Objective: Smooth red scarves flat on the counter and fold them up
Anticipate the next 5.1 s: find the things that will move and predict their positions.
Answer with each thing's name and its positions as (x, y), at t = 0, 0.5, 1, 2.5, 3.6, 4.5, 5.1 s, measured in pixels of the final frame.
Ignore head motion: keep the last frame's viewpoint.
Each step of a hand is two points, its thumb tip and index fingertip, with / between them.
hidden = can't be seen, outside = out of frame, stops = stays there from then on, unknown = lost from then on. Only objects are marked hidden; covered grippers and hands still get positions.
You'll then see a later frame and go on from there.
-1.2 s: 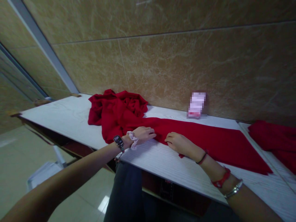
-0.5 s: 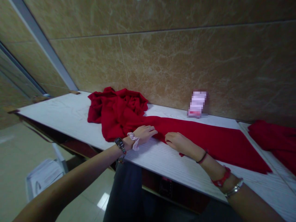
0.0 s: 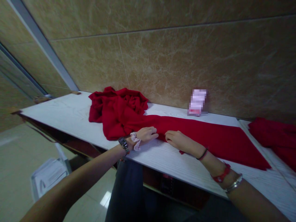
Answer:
red fringed scarf: (178, 127) (177, 126) (172, 132) (169, 134) (176, 125) (176, 127) (175, 127)
left hand: (156, 135)/(155, 137) (157, 137)/(158, 137) (158, 137)/(157, 134) (157, 135)/(162, 130) (160, 136)/(163, 128) (158, 134)/(160, 136) (160, 141)/(161, 144)
right hand: (167, 141)/(166, 142) (168, 139)/(167, 141) (159, 115)/(158, 116) (155, 116)/(154, 115) (166, 141)/(164, 130) (173, 139)/(169, 141) (172, 141)/(171, 143)

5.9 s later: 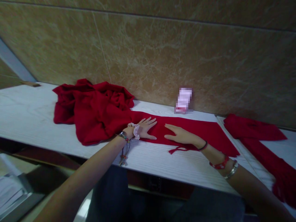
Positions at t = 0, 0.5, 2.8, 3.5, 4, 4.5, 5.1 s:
red fringed scarf: (162, 129) (165, 130) (150, 127) (153, 127) (150, 128) (150, 129) (158, 131)
right hand: (164, 137)/(164, 125) (173, 130)/(174, 120) (159, 134)/(157, 126) stops

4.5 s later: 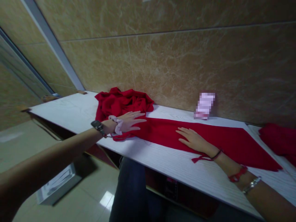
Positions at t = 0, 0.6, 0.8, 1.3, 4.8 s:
red fringed scarf: (169, 133) (177, 135) (177, 135) (171, 135) (181, 134)
left hand: (138, 126)/(144, 120) (147, 136)/(155, 136) (149, 137)/(151, 138) (148, 141)/(148, 142) unknown

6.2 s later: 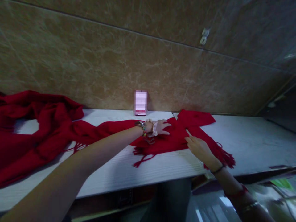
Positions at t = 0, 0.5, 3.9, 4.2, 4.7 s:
red fringed scarf: (162, 139) (140, 133) (120, 134) stops
right hand: (190, 142)/(185, 140) (163, 145)/(159, 141) (154, 135)/(150, 131) (154, 136)/(148, 129) (147, 143)/(145, 141)

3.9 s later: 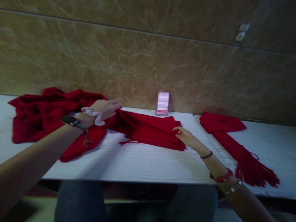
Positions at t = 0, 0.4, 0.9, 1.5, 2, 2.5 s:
red fringed scarf: (146, 129) (143, 129) (145, 129) (146, 129) (148, 131) (152, 131)
left hand: (116, 110)/(121, 106) (112, 125)/(119, 123) (120, 129)/(131, 125) (127, 126)/(136, 124) (131, 134)/(135, 133) (137, 131)/(141, 131)
right hand: (177, 135)/(172, 131) (177, 135)/(171, 128) (170, 142)/(168, 139) (176, 137)/(172, 137) (181, 145)/(175, 138) (190, 145)/(181, 137)

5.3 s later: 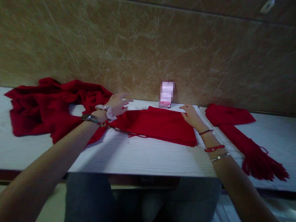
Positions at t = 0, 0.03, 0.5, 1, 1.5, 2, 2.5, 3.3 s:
red fringed scarf: (150, 123) (150, 124) (146, 122) (148, 122) (143, 119) (141, 123) (150, 122) (148, 123)
left hand: (126, 108)/(130, 103) (128, 113)/(133, 107) (119, 117)/(126, 116) (124, 120)/(130, 117) (117, 100)/(119, 99) (113, 119)/(122, 111) (136, 125)/(146, 122) (134, 121)/(141, 120)
right hand: (182, 113)/(178, 109) (179, 114)/(175, 110) (161, 140)/(155, 126) (167, 124)/(157, 123) (168, 127)/(156, 117) (164, 130)/(160, 131) (172, 130)/(167, 131) (165, 135)/(165, 134)

